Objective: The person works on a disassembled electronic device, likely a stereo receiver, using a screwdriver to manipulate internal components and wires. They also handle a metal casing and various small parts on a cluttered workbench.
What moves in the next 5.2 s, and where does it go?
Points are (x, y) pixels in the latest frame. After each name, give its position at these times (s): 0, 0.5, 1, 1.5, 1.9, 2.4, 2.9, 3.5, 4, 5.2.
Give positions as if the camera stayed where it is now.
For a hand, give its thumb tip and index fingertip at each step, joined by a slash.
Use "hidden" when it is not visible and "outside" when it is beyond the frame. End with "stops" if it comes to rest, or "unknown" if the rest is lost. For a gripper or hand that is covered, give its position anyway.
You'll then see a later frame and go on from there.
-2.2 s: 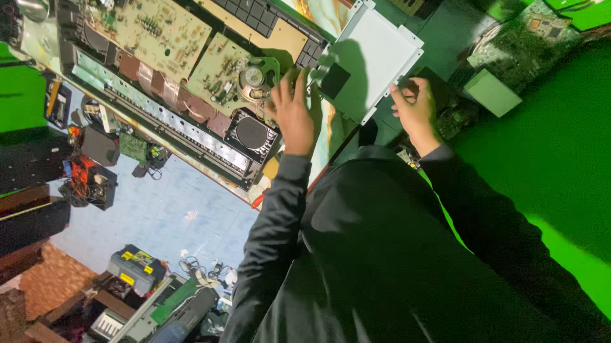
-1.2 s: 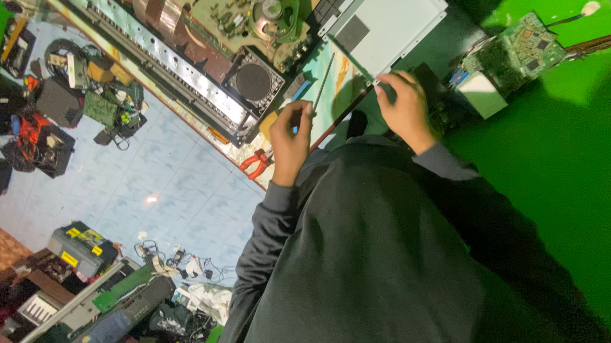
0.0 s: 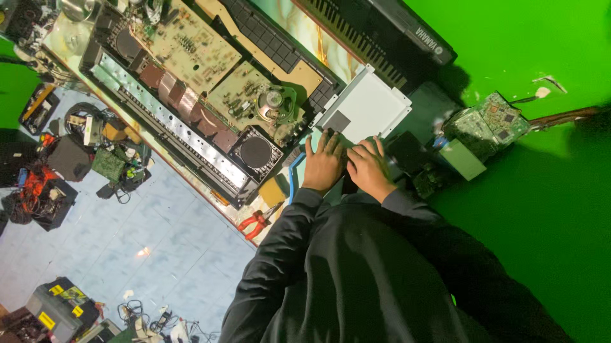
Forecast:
left hand: (343, 157)/(341, 140) (313, 200)/(309, 205) (194, 290)/(198, 293) (104, 309)/(112, 311) (83, 282)/(88, 281) (37, 209)/(45, 209) (18, 140)/(27, 146) outside (45, 5)/outside outside
right hand: (348, 161)/(347, 149) (355, 182)/(351, 178) (265, 238)/(266, 239) (148, 256)/(151, 251) (105, 225)/(107, 218) (52, 156)/(51, 153) (10, 82)/(9, 77) (15, 20)/(16, 14) (66, 13)/(74, 9) outside

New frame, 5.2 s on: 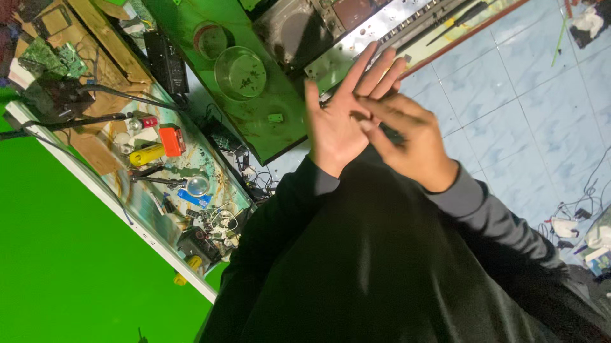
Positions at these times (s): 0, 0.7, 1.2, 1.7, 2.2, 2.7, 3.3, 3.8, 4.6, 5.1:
left hand: (296, 73)/(373, 45) (490, 105)/(548, 122) outside outside outside outside outside outside outside outside
right hand: (364, 125)/(361, 99) (508, 181)/(514, 171) outside outside outside outside outside outside outside outside

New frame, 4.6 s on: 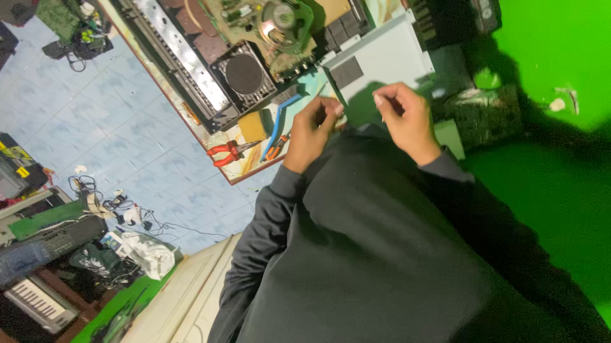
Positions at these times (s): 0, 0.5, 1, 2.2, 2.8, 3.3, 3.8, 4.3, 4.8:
left hand: (338, 108)/(337, 114) (258, 155)/(261, 153) (197, 166)/(201, 161) (51, 33)/(65, 32) outside outside outside (289, 8)/outside (349, 23)/(362, 13)
right hand: (378, 100)/(378, 99) (313, 136)/(314, 134) (250, 158)/(251, 152) (166, 26)/(170, 16) outside (154, 37)/(163, 29) (217, 92)/(222, 89) (296, 59)/(309, 53) (318, 29)/(340, 33)

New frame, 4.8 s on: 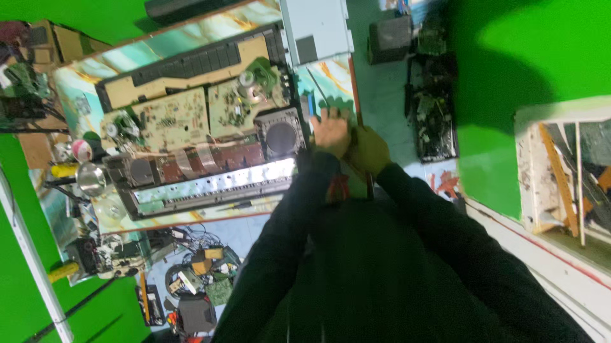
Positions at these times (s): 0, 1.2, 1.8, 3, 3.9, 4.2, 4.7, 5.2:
orange-handled long screwdriver: (325, 98) (346, 215) (271, 250) (311, 170) (307, 172) (300, 166) (276, 159) (257, 178)
left hand: (349, 126)/(347, 113) (270, 266)/(268, 262) (170, 309)/(169, 307) (229, 192)/(229, 183) (237, 190)/(236, 175) (234, 187)/(238, 172) (218, 197)/(208, 176) (210, 197)/(210, 189)
right hand: (340, 151)/(352, 135) (299, 248)/(300, 243) (201, 294)/(204, 289) (245, 175)/(245, 173) (243, 175)/(246, 171) (241, 170)/(243, 168) (242, 173)/(244, 171) (238, 180)/(236, 170)

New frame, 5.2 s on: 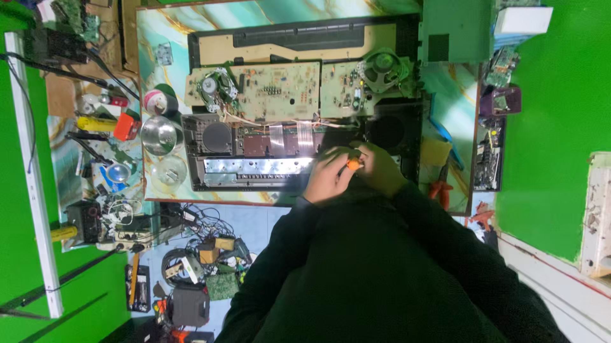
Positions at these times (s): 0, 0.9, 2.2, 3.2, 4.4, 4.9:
orange-handled long screwdriver: (354, 164) (347, 166) (345, 168) (346, 160) (349, 149) (350, 153)
left hand: (354, 165)/(357, 157) (344, 176)/(350, 164) (347, 167)/(348, 156) (352, 160)/(349, 144) stops
right hand: (354, 159)/(352, 148) (344, 172)/(342, 159) (340, 170)/(339, 157) (350, 159)/(349, 143) (352, 153)/(350, 141) (356, 156)/(349, 144)

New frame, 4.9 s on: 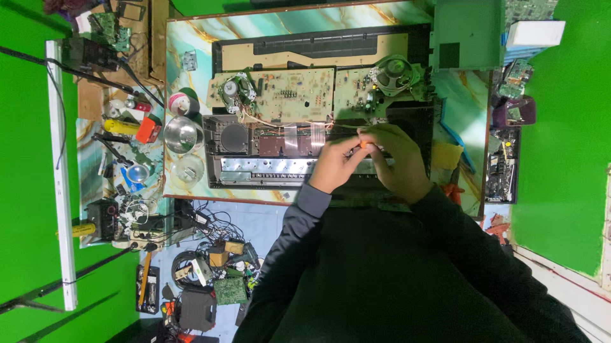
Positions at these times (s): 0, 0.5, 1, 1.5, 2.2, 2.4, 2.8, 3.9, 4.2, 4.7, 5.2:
orange-handled long screwdriver: (365, 145) (363, 144) (363, 153) (364, 146) (361, 153) (363, 152) (359, 154) (359, 149) (359, 148) (362, 143) (382, 146)
right hand: (370, 146)/(364, 133) (363, 147)/(362, 135) (360, 158)/(361, 143) (361, 155)/(359, 136) (360, 160)/(360, 145) (363, 156)/(362, 146) (360, 155)/(358, 145) (362, 159)/(356, 134) (362, 154)/(361, 139) (375, 151)/(368, 131) (362, 159)/(360, 156)

